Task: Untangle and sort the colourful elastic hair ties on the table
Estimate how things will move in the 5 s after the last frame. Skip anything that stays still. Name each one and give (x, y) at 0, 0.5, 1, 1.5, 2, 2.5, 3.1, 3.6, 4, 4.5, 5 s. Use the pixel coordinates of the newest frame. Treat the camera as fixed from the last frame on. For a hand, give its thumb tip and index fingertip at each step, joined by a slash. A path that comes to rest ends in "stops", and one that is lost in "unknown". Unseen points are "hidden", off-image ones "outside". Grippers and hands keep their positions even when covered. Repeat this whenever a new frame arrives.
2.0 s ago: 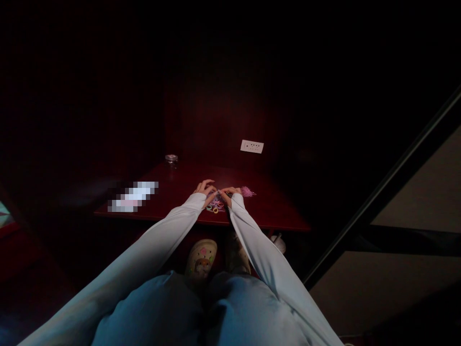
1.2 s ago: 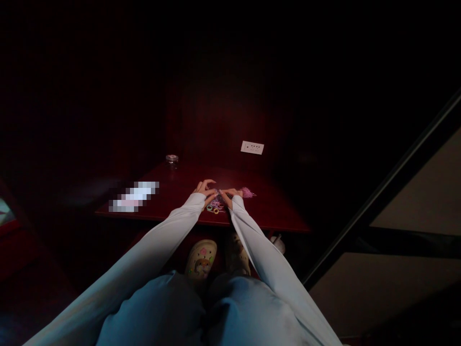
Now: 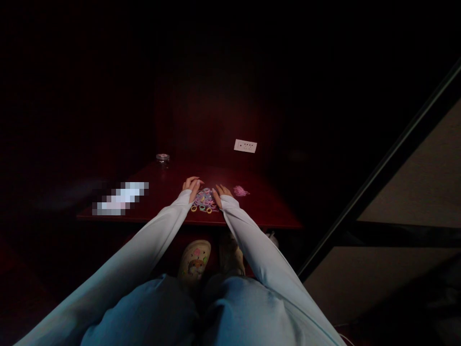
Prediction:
pile of colourful elastic hair ties: (205, 200) (202, 201) (208, 201) (210, 202) (210, 202) (204, 199) (191, 196) (200, 199) stops
right hand: (213, 190)/(214, 185) (205, 189)/(203, 187) (225, 181)/(218, 182) (238, 182)/(229, 182) (222, 197)/(218, 195) (204, 213)/(216, 189) (189, 199)/(199, 181) (219, 190)/(216, 189) (214, 198)/(213, 197) stops

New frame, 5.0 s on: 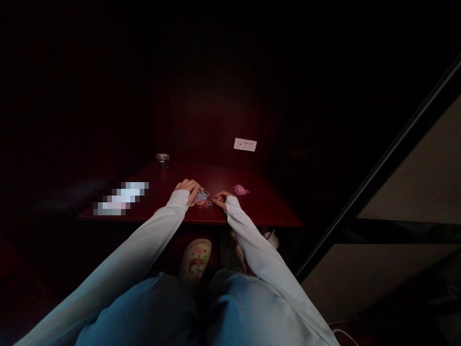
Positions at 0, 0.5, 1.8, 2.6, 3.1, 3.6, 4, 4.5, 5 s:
left hand: (198, 186)/(199, 191) (200, 186)/(203, 190) (191, 181)/(198, 187) (189, 180)/(197, 188) (177, 177)/(188, 185) (180, 178)/(189, 185) (181, 177)/(189, 186) (198, 187)/(200, 189) (210, 197)/(212, 196)
right hand: (212, 199)/(214, 199) (211, 202)/(208, 200) (218, 190)/(217, 191) (223, 193)/(221, 191) (223, 192)/(221, 192) (213, 195)/(210, 194) (218, 192)/(215, 190) (216, 194)/(213, 191) (215, 195)/(212, 190)

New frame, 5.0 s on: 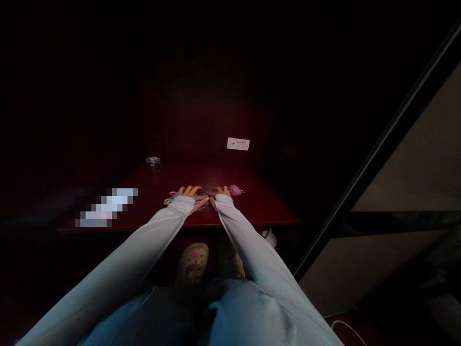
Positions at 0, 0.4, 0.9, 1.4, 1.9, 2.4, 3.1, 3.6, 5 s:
pile of colourful elastic hair ties: (186, 201) (185, 202) (186, 201) (190, 202) (191, 202) (189, 200) (187, 200) (187, 199) (196, 202)
left hand: (205, 200)/(206, 199) (202, 197)/(203, 200) (198, 192)/(198, 196) (195, 190)/(196, 193) (193, 188)/(195, 194) (180, 182)/(188, 190) (170, 180)/(179, 189) (182, 185)/(184, 194) (193, 193)/(193, 195)
right hand: (210, 197)/(206, 193) (210, 197)/(207, 192) (214, 188)/(213, 189) (214, 185)/(211, 192) (209, 190)/(207, 192) (217, 184)/(213, 194) (204, 192)/(203, 196) (189, 203)/(190, 198) (202, 193)/(200, 190)

